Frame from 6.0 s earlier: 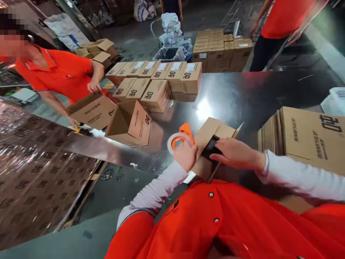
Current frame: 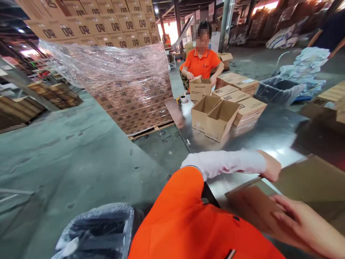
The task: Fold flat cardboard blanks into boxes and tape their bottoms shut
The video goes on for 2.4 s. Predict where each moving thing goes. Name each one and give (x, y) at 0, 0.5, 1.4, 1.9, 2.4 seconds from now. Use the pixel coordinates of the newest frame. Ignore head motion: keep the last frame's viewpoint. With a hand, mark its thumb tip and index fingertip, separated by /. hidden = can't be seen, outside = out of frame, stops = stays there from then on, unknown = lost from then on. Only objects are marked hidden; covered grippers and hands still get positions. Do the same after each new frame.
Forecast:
orange tape dispenser: hidden (252, 155) (254, 162) (286, 191) (281, 191)
brown cardboard box: (286, 198) (294, 201) (305, 197) (318, 198) (334, 198)
left hand: (266, 178)/(260, 178) (258, 173)/(259, 171) (254, 171)/(255, 160) (277, 204)/(286, 189) (272, 203)/(281, 189)

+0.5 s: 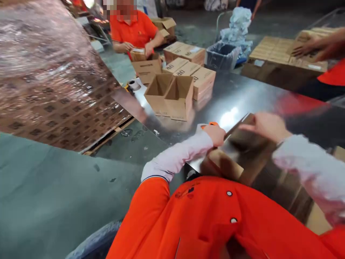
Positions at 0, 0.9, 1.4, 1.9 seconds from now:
orange tape dispenser: (212, 126) (215, 131) (239, 145) (237, 146)
brown cardboard box: (245, 151) (251, 145) (258, 142) (266, 139)
left hand: (220, 139)/(220, 137) (216, 139)/(216, 129) (236, 158)/(240, 144) (233, 159)/(236, 146)
right hand: (237, 133)/(251, 132) (226, 148)/(221, 138) (244, 129)/(244, 139) (239, 143)/(247, 144)

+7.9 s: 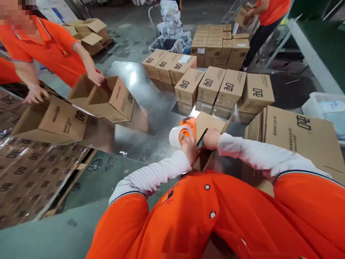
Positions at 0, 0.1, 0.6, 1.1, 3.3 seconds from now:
orange tape dispenser: (184, 132) (179, 134) (181, 128) (194, 139) (149, 175)
brown cardboard box: (206, 139) (207, 141) (205, 139) (209, 135) (137, 109)
left hand: (194, 144)/(190, 139) (194, 144)/(189, 141) (190, 143)/(179, 125) (197, 155)/(191, 140) (151, 175)/(144, 168)
right hand: (196, 152)/(202, 148) (198, 154)/(201, 146) (193, 133)/(186, 133) (198, 126)/(201, 132) (151, 103)/(151, 96)

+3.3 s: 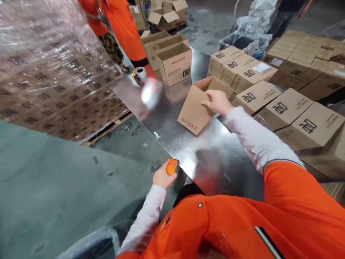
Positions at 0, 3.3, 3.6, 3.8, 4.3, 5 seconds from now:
orange tape dispenser: (171, 167) (229, 140) (231, 148) (226, 143) (222, 144) (235, 151)
brown cardboard box: (204, 105) (193, 85) stops
brown cardboard box: hidden (282, 201) (293, 210) (293, 207) (283, 197) (279, 192)
left hand: (173, 169)/(169, 157) (239, 158)/(234, 153) (244, 171)/(236, 162) (236, 162)/(230, 157) (233, 164)/(228, 156) (236, 165)/(239, 140)

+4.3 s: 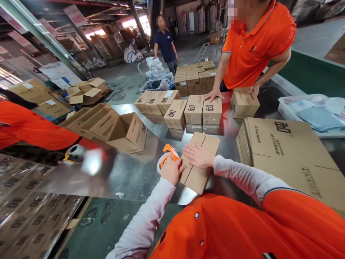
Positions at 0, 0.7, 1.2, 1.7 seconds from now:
orange tape dispenser: (168, 158) (175, 156) (191, 164) (194, 154)
left hand: (183, 165)/(180, 162) (183, 164)/(171, 147) (192, 177)/(186, 163) (197, 170)/(190, 155)
right hand: (188, 163)/(183, 154) (190, 159)/(183, 154) (197, 140)/(194, 150) (199, 140)/(205, 142)

